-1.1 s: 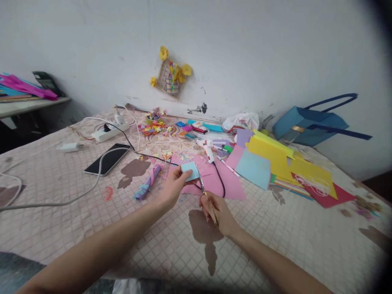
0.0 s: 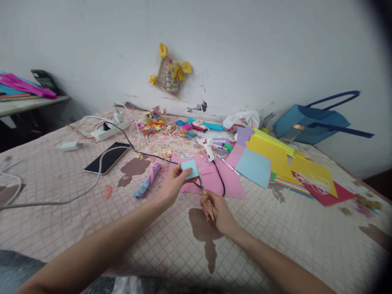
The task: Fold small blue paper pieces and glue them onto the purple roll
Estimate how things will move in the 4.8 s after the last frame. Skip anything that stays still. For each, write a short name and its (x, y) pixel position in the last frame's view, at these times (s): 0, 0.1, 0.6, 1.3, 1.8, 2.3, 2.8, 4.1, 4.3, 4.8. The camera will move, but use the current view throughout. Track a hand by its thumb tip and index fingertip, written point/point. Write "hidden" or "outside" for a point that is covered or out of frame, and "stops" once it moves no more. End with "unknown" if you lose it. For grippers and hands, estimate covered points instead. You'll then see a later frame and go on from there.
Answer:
small light blue paper square: (190, 169) (190, 169) (192, 172) (192, 172) (193, 172) (194, 174) (194, 174) (209, 184) (207, 185) (213, 178)
gold-handled scissors: (205, 193) (205, 193) (205, 192) (205, 191) (205, 191) (205, 190) (206, 191) (244, 176) stops
left hand: (193, 169)/(194, 170) (193, 168)/(194, 170) (195, 172)/(195, 172) (195, 172)/(195, 172) (196, 173)/(195, 173) (197, 174)/(197, 174) (198, 175)/(198, 173) (201, 193)/(209, 186) (202, 193)/(209, 192) (195, 183)/(200, 165)
right hand: (200, 194)/(204, 208) (200, 194)/(203, 208) (203, 192)/(202, 206) (202, 193)/(204, 206) (204, 192)/(204, 206) (203, 192)/(204, 205) (202, 193)/(205, 205) (216, 182)/(219, 184) (212, 185)/(214, 181) (217, 180)/(218, 184)

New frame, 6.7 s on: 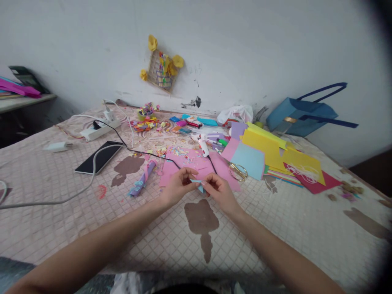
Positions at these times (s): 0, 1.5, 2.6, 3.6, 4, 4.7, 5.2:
left hand: (202, 185)/(198, 175) (201, 180)/(198, 183) (197, 174)/(198, 183) (202, 180)/(197, 188) (205, 186)/(201, 190) stops

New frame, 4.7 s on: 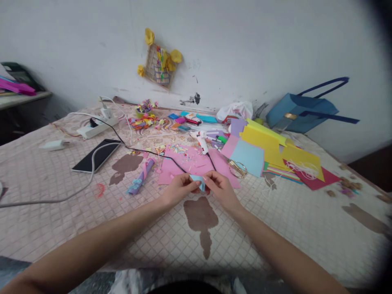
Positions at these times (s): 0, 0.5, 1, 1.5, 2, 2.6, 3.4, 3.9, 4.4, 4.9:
left hand: (203, 183)/(199, 187) (202, 182)/(198, 185) (202, 181)/(198, 185) (203, 182)/(198, 186) (199, 175)/(200, 187) (206, 187)/(199, 195) (207, 191)/(202, 189) (199, 177)/(195, 181) (194, 172)/(190, 177) (194, 171)/(189, 177)
right hand: (204, 177)/(204, 183) (204, 179)/(204, 184) (205, 177)/(205, 183) (202, 180)/(203, 184) (203, 180)/(205, 185) (203, 180)/(206, 186) (204, 178)/(207, 184) (197, 186)/(202, 191) (215, 171)/(216, 176) (238, 167)/(242, 169)

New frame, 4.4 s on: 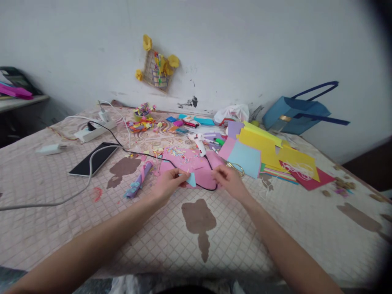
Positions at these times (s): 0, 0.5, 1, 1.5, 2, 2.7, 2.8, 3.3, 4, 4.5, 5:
small light blue paper square: (191, 180) (191, 179) (192, 180) (192, 180) (193, 179) (194, 176) (194, 176) (191, 173) (182, 163) stops
gold-handled scissors: (233, 167) (233, 166) (201, 177) (204, 176) (204, 177) (206, 176) (207, 177) (203, 177) (193, 187) stops
left hand: (192, 175)/(188, 180) (191, 174)/(187, 179) (192, 176)/(190, 181) (193, 175)/(190, 181) (195, 176)/(192, 181) (191, 173)/(188, 178) (188, 169)/(188, 177) (190, 171)/(187, 175) (182, 162)/(183, 167) stops
right hand: (213, 173)/(214, 178) (235, 169)/(240, 170) (193, 188)/(198, 191) (194, 184)/(198, 188) (195, 185)/(200, 190) (197, 185)/(201, 189) (197, 185)/(201, 189) (195, 183)/(199, 191) (192, 191)/(194, 202) stops

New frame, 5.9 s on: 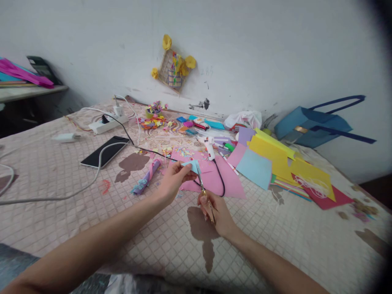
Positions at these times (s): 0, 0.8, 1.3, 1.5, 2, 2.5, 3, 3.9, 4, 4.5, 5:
small light blue paper square: (194, 167) (195, 168) (196, 170) (196, 170) (201, 179) (206, 192) (207, 188) (206, 188) (206, 186) (208, 179) (207, 183)
gold-handled scissors: (204, 192) (205, 192) (205, 191) (206, 191) (236, 170) (242, 176) stops
left hand: (193, 165)/(191, 170) (197, 168)/(194, 172) (198, 170)/(193, 174) (197, 170)/(192, 174) (204, 177)/(198, 183) (210, 190)/(203, 195) (207, 182)/(203, 188) (198, 190)/(205, 187) (197, 193)/(205, 186) (207, 185)/(206, 184) (207, 185)/(203, 185)
right hand: (201, 194)/(201, 206) (203, 194)/(201, 206) (203, 193)/(201, 205) (203, 192)/(202, 205) (238, 174)/(240, 177) (209, 190)/(205, 192) (210, 188)/(212, 194) (215, 187)/(210, 184) (216, 187)/(210, 182) (214, 185)/(215, 186) (210, 187)/(212, 190)

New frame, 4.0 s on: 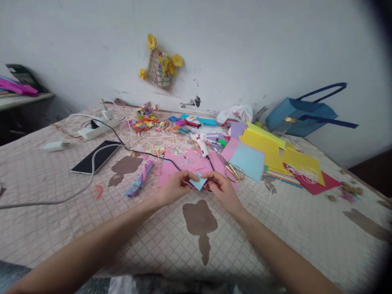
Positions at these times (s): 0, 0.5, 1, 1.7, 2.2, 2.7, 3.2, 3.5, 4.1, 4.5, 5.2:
small light blue paper square: (198, 182) (199, 175) (198, 179) (198, 183) (199, 185) (199, 186) (201, 193) (201, 196) (200, 190) stops
left hand: (191, 190)/(198, 182) (199, 182)/(198, 181) (199, 181)/(195, 182) (199, 182)/(193, 184) (201, 184)/(195, 180) (201, 184)/(195, 180) (201, 189)/(197, 181) (202, 193)/(200, 184) (202, 188)/(198, 190) (195, 174)/(198, 185) (203, 190)/(200, 195)
right hand: (209, 183)/(202, 178) (206, 181)/(207, 182) (202, 183)/(204, 186) (200, 184)/(201, 185) (201, 184)/(203, 189) (200, 184)/(204, 189) (200, 187)/(203, 189) (200, 190)/(204, 194) (202, 184)/(204, 190) stops

